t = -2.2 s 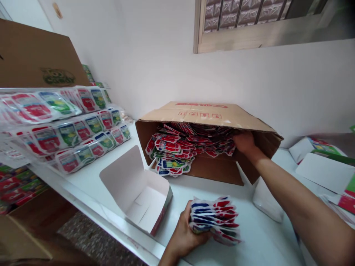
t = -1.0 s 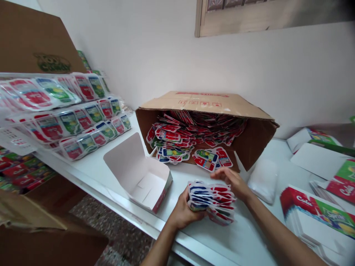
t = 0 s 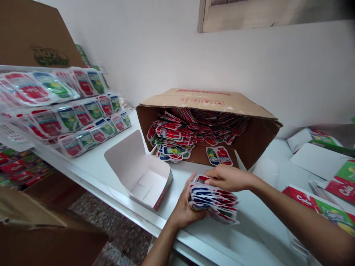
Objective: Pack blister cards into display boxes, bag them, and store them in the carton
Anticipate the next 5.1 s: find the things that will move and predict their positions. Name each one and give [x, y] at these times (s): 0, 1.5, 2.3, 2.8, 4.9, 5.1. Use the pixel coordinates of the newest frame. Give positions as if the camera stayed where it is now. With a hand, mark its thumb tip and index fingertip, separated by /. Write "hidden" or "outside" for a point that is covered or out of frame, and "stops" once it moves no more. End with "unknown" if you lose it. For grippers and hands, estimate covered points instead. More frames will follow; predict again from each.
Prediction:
stack of blister cards: [214, 201] [214, 201] [213, 200] [215, 201] [217, 202] [218, 207]
red and green blister card: [219, 156] [207, 181] hidden hidden hidden hidden
left hand: [209, 216]/[201, 184] [209, 217]/[200, 181] [209, 219]/[204, 187] [209, 220]/[196, 176] [210, 224]/[203, 186] [210, 226]/[204, 190]
right hand: [206, 183]/[216, 188] [214, 181]/[222, 183] [222, 140]/[220, 143] [229, 178]/[227, 184] [234, 181]/[232, 184] [232, 178]/[221, 183]

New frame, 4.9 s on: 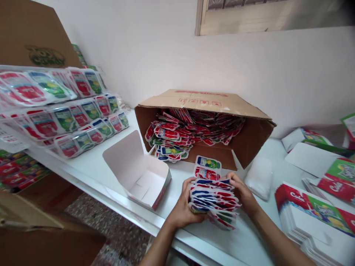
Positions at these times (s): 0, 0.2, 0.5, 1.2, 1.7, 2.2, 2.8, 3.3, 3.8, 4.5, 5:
stack of blister cards: [214, 200] [216, 205] [216, 205] [217, 197] [216, 197] [214, 200] [136, 176] [132, 184] [134, 189] [150, 183] [163, 178]
Cola/Sprite display box: [146, 180] [146, 180] [146, 180] [146, 180] [146, 180] [146, 180] [146, 180] [146, 180] [134, 203] [154, 203] [169, 203]
red and green blister card: [207, 168] [207, 168] [207, 168] [222, 160] stops
left hand: [208, 222]/[201, 185] [208, 223]/[201, 189] [209, 225]/[202, 191] [212, 211]/[199, 179] [210, 213]/[198, 186] [212, 209]/[198, 188] [137, 169]/[140, 172] [135, 175]/[137, 174] [104, 182]/[107, 178] [139, 234]/[130, 211] [132, 215]/[142, 201]
right hand: [231, 180]/[229, 182] [228, 176]/[218, 182] [210, 174]/[206, 166] [225, 229]/[220, 187] [247, 241]/[217, 194] [222, 204]/[213, 194] [138, 172]/[140, 172] unknown

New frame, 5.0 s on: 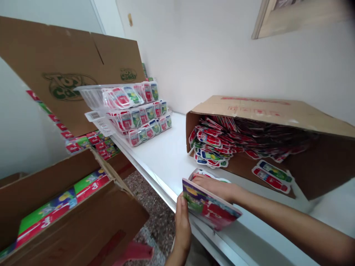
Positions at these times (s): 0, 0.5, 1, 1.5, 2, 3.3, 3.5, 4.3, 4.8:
stack of blister cards: [210, 177] [215, 186] [220, 193] [224, 199] [222, 192] [211, 193] [217, 202] [252, 198] [254, 208]
Cola/Sprite display box: [211, 202] [219, 205] [222, 201] [223, 206] [222, 199] [219, 203] [223, 209] [247, 208] [249, 211]
left hand: [184, 201]/[188, 191] [196, 190]/[192, 180] [213, 192]/[217, 193] [226, 213]/[223, 211] [225, 213]/[227, 211] [201, 192]/[195, 176] [207, 195]/[201, 178] [262, 214]/[277, 212] [259, 198]/[268, 199]
right hand: [199, 207]/[191, 201] [210, 219]/[200, 212] [202, 173]/[200, 173] [201, 175]/[200, 179] [204, 162]/[202, 165] [217, 211]/[200, 191] [221, 223]/[205, 196] [277, 205]/[268, 200] [268, 203]/[267, 199]

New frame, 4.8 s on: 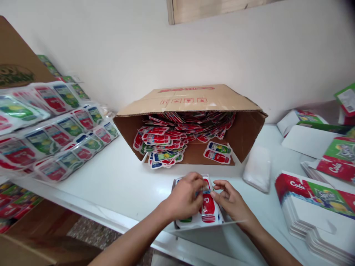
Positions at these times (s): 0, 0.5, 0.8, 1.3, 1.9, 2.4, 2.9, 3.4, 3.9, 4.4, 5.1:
left hand: [203, 191]/[210, 188] [212, 179]/[207, 178] [209, 174]/[206, 168] [178, 197]/[174, 188] [177, 229]/[185, 202] [184, 200]/[180, 184] [183, 195]/[182, 189] [184, 195]/[180, 189] [185, 193]/[181, 187] [188, 187]/[185, 182] [189, 190]/[187, 183]
right hand: [212, 190]/[214, 184] [215, 198]/[216, 188] [216, 200]/[211, 183] [215, 208]/[211, 198] [233, 239]/[214, 213] [215, 207]/[217, 185] [193, 195]/[187, 182] [198, 189]/[192, 184] [197, 188]/[192, 185] [199, 187]/[193, 184] [197, 191]/[190, 187]

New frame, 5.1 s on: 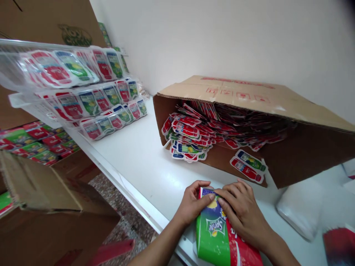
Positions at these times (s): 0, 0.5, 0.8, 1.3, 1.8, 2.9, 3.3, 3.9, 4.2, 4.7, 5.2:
Cola/Sprite display box: [225, 228] [226, 230] [226, 232] [226, 233] [227, 233] [224, 210] [229, 216] [231, 219] [231, 223] stops
clear plastic bag: hidden hidden hidden hidden hidden hidden [299, 199] outside outside [269, 188] [251, 149]
left hand: [215, 196]/[210, 186] [219, 187]/[220, 190] [220, 189]/[220, 191] [223, 195]/[219, 192] [219, 197]/[217, 191] [212, 196]/[219, 187] [221, 192]/[225, 198] [224, 194]/[223, 204] [243, 184]/[223, 136] [238, 173]/[227, 173] [225, 139]/[216, 160]
right hand: [222, 201]/[214, 192] [240, 198]/[233, 190] [242, 200]/[234, 198] [238, 196]/[233, 192] [241, 196]/[233, 193] [270, 219]/[252, 196] [305, 204]/[302, 202] outside outside [291, 106]/[274, 122] [257, 190]/[261, 160]

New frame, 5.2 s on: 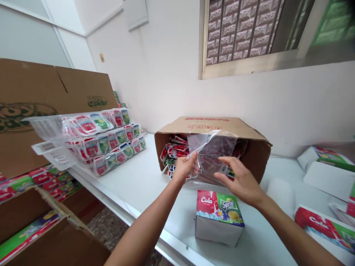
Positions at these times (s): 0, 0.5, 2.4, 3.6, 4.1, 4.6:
clear plastic bag: [212, 155] [211, 156] [248, 205] [232, 210] [227, 210] [223, 210]
left hand: [197, 152]/[197, 166] [204, 151]/[201, 168] [196, 222]/[204, 212] [203, 221]/[197, 196] [209, 231]/[204, 204] [212, 230]/[204, 197]
right hand: [216, 174]/[218, 160] [204, 169]/[204, 169] [254, 233]/[245, 229] [234, 234]/[231, 229] [233, 244]/[231, 216] [229, 240]/[231, 205]

